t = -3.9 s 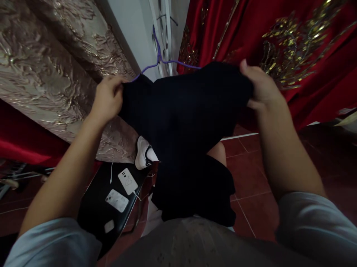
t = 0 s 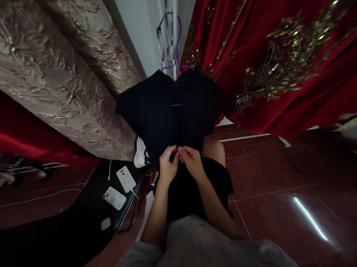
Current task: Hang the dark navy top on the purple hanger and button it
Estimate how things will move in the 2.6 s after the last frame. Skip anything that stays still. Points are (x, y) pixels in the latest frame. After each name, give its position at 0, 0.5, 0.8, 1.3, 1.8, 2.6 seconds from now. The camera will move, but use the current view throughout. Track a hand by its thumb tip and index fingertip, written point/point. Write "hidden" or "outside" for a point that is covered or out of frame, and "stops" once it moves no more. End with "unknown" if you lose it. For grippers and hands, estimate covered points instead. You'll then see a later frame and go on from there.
dark navy top: (174, 130) (176, 129) (176, 135) (176, 138) (181, 149) (184, 167)
left hand: (179, 154)/(180, 148) (176, 139)/(176, 136) (173, 98)/(173, 93) (176, 98)/(175, 99) (146, 119)/(144, 125) (182, 125)/(182, 124)
right hand: (178, 150)/(177, 159) (181, 72)/(175, 91) (179, 88)/(177, 102) (177, 99)/(176, 109) (172, 129)/(175, 136) (179, 133)/(179, 134)

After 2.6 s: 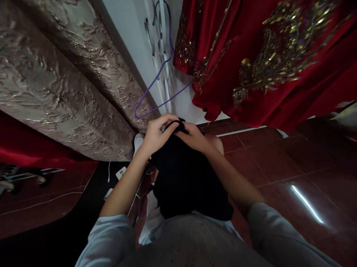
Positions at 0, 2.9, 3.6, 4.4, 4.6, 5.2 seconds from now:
dark navy top: (181, 167) (176, 128) (184, 117) (161, 166) (167, 157) (177, 128)
purple hanger: (168, 63) (165, 58) (186, 15) (142, 115) (126, 97) (152, 50)
left hand: (177, 124)/(177, 123) (140, 75)/(144, 68) (163, 62)/(161, 45) (123, 135)/(134, 130) (121, 124)/(116, 110) (155, 120)/(149, 111)
right hand: (175, 132)/(175, 133) (219, 79)/(202, 93) (238, 54)/(235, 62) (185, 121)/(181, 115) (198, 89)/(196, 96) (244, 59)/(232, 71)

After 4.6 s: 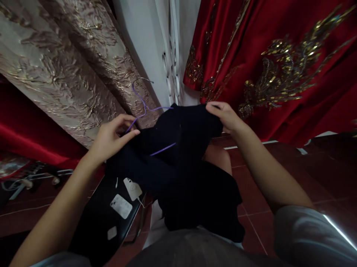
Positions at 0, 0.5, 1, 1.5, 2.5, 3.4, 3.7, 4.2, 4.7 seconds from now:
dark navy top: (176, 163) (186, 138) (189, 141) (183, 137) (180, 139) (174, 133) (181, 136) (184, 142) (183, 163)
purple hanger: (147, 111) (168, 78) (175, 77) (173, 79) (171, 82) stops
left hand: (139, 132)/(136, 120) (167, 129)/(162, 122) (145, 124)/(145, 118) unknown
right hand: (205, 105)/(203, 110) (245, 82)/(235, 91) (239, 94)/(228, 101) (231, 97)/(224, 101) (177, 151)/(178, 161) (179, 134)/(179, 142) (186, 74)/(180, 92) (181, 99)/(182, 110) (175, 138)/(177, 145)

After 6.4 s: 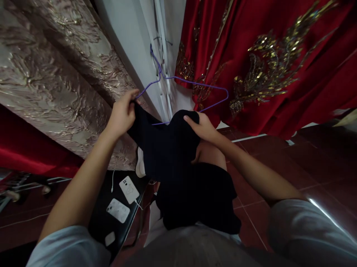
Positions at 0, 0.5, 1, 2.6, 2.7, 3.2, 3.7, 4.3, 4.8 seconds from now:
dark navy top: (176, 159) (186, 134) (185, 131) (180, 134) (180, 130) (175, 143) (175, 135) (181, 135) (180, 133)
purple hanger: (162, 79) (160, 76) (162, 77) (199, 66) (197, 59) (165, 74) (170, 80) stops
left hand: (138, 105)/(140, 95) (142, 94)/(136, 91) (142, 94)/(137, 96) (135, 115)/(149, 113) (127, 116)/(144, 112) (140, 133)/(137, 129) (151, 148)/(156, 146) (181, 155)/(182, 154) (183, 153)/(183, 156)
right hand: (185, 115)/(185, 118) (224, 82)/(220, 90) (241, 78)/(212, 88) (208, 116)/(221, 84) (206, 108)/(219, 79) (198, 117)/(199, 88) (174, 139)/(178, 143) (180, 149)/(180, 161) (186, 150)/(188, 157)

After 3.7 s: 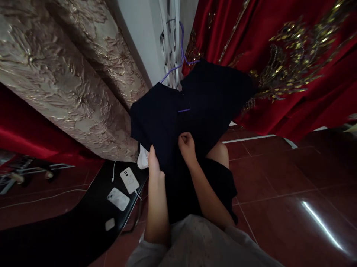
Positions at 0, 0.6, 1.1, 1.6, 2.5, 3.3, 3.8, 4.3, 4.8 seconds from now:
dark navy top: (178, 130) (185, 131) (184, 128) (183, 129) (186, 147) (185, 176) (180, 153) (170, 151) (180, 152)
left hand: (154, 142)/(159, 140) (184, 151)/(185, 150) (186, 149)/(186, 152) (183, 139)/(184, 138) unknown
right hand: (178, 135)/(181, 139) (184, 144)/(182, 157) (190, 145)/(191, 153) (185, 72)/(180, 91) (171, 127)/(170, 134) (187, 144)/(184, 139) (191, 101)/(186, 102) (188, 107)/(195, 114) (202, 114)/(199, 109)

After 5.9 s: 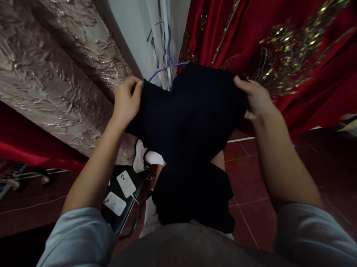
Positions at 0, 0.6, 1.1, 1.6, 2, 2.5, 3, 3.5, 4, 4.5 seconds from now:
dark navy top: (187, 130) (181, 157) (160, 163) (164, 149) (175, 141) (179, 140) (178, 138) (172, 134) (174, 135) (173, 132)
purple hanger: (170, 66) (137, 85) (126, 126) (132, 90) (160, 63) (161, 71) stops
left hand: (145, 82)/(143, 86) (155, 87)/(155, 92) (125, 145)/(135, 137) (110, 109)/(108, 94) (155, 131)/(158, 115) (163, 132)/(158, 121) (154, 131)/(154, 136) (151, 148)/(157, 152) (175, 155)/(171, 152) (175, 153)/(174, 150)
right hand: (236, 74)/(229, 79) (193, 165)/(181, 139) (182, 122)/(182, 117) (205, 71)/(196, 84) (242, 72)/(230, 81) (236, 87)/(225, 93) (224, 99)/(221, 99) (176, 144)/(179, 142) (178, 156)/(179, 166) (173, 143)/(172, 152)

